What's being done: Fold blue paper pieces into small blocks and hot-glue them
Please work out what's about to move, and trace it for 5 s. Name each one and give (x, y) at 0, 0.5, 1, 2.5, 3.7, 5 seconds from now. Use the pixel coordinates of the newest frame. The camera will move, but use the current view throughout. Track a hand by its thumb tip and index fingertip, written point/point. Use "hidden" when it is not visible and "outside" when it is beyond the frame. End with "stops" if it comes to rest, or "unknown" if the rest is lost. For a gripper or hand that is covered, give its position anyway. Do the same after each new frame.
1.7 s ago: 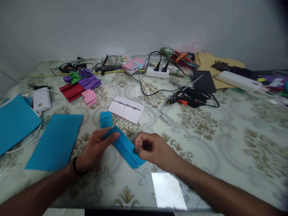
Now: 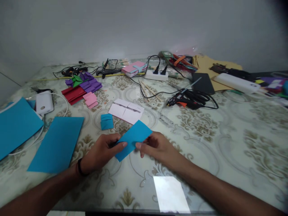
folded blue paper strip: (133, 140) (127, 147) (130, 148) (128, 150) (121, 142) (123, 142)
left hand: (127, 143)/(117, 151) (129, 149)/(124, 160) (130, 150)/(126, 160) (130, 152)/(119, 160) (124, 139)/(118, 149) (123, 135)/(120, 151)
right hand: (133, 147)/(137, 146) (129, 148)/(136, 148) (133, 157)/(137, 163) (132, 146)/(139, 150) (140, 148)/(142, 147) (134, 159)/(126, 152)

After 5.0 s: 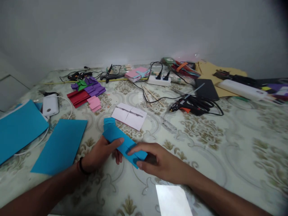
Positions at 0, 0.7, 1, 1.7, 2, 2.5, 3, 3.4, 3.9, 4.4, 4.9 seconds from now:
folded blue paper strip: (126, 146) (130, 158) (133, 158) (133, 151) (135, 151) (135, 149) (135, 151) (133, 148) (133, 149) (133, 150) (135, 155)
left hand: (126, 139)/(122, 155) (130, 152)/(124, 162) (132, 149)/(126, 158) (129, 148)/(124, 161) (130, 150)/(125, 164) (129, 150)/(128, 159) (128, 147)/(131, 147) (126, 145)/(130, 141) (126, 145)/(130, 143) (126, 145)/(130, 144) (128, 148)/(131, 146)
right hand: (136, 164)/(129, 157) (134, 166)/(122, 167) (134, 162)/(126, 161) (136, 151)/(142, 156) (136, 150)/(142, 154) (137, 145)/(147, 151) (137, 145)/(149, 154) (138, 144)/(150, 154) (138, 145)/(151, 155) (138, 144)/(152, 155) (138, 147)/(151, 159)

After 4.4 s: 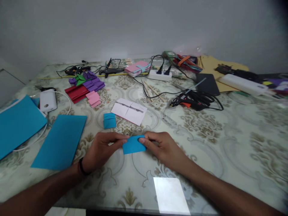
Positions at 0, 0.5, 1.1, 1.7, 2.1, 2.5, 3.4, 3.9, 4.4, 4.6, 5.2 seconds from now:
folded blue paper strip: (134, 145) (135, 149) (136, 154) (133, 143) (133, 141) (133, 138) (132, 138) (131, 139) (131, 145) (131, 153) (128, 159)
left hand: (126, 140)/(130, 139) (128, 143)/(132, 141) (130, 148)/(128, 153) (131, 145)/(132, 134) (131, 148)/(132, 144) (132, 150)/(132, 142) (131, 151)/(130, 141) (128, 148)/(132, 142) (129, 146)/(128, 147) (131, 148)/(128, 154) (130, 147)/(119, 157)
right hand: (139, 139)/(152, 150) (138, 142)/(151, 153) (137, 142)/(146, 155) (137, 138)/(140, 152) (136, 138)/(137, 141) (135, 140)/(135, 138) (140, 139)/(136, 126) (139, 137)/(141, 143) (137, 141)/(138, 145) (136, 145)/(139, 152) (134, 148)/(138, 152)

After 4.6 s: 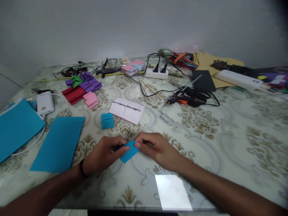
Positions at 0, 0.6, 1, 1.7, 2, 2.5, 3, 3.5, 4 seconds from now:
folded blue paper strip: (129, 152) (126, 158) (127, 161) (132, 158) (129, 156) (124, 144) (129, 159) (133, 160) (128, 161)
left hand: (129, 147)/(126, 153) (127, 146)/(117, 156) (129, 147)/(124, 157) (129, 151)/(122, 158) (129, 147)/(121, 158) (119, 132)/(115, 144) (129, 148)/(124, 158) (126, 147)/(123, 154) (127, 146)/(123, 152)
right hand: (133, 144)/(137, 151) (132, 147)/(136, 151) (134, 151)/(137, 154) (136, 148)/(139, 149) (132, 148)/(136, 150) (137, 154)/(139, 152) (131, 150)/(137, 154) (132, 149)/(143, 154) (131, 152)/(137, 158)

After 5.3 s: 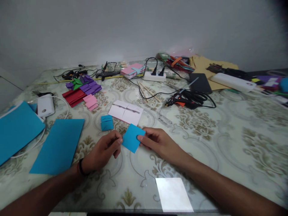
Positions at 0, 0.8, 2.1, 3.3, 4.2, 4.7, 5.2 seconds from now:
folded blue paper strip: (133, 138) (132, 158) (129, 140) (131, 147) (126, 133) (121, 139) (123, 146)
left hand: (123, 139)/(120, 146) (128, 148)/(120, 156) (125, 142)/(126, 135) unknown
right hand: (135, 136)/(144, 145) (128, 152)/(137, 155) (138, 135)/(134, 132) (139, 141)/(133, 134) (134, 147)/(126, 140) (133, 159)/(124, 152) (130, 170)/(121, 159)

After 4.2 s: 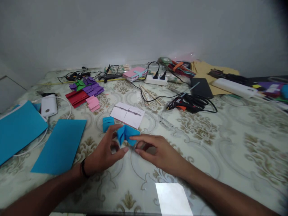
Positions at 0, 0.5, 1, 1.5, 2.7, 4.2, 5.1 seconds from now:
folded blue paper strip: (127, 135) (123, 141) (124, 147) (128, 144) (125, 146) (126, 147) (128, 151)
left hand: (128, 148)/(124, 127) (124, 137)/(119, 139) (128, 140)/(121, 147) (133, 141)/(126, 149) (133, 149)/(128, 156) (136, 156)/(135, 138) (134, 154)/(137, 140)
right hand: (136, 149)/(128, 141) (135, 161)/(125, 153) (131, 172)/(122, 161) (133, 164)/(127, 162) (134, 146)/(138, 151) (138, 142)/(140, 139) (137, 143)/(138, 142)

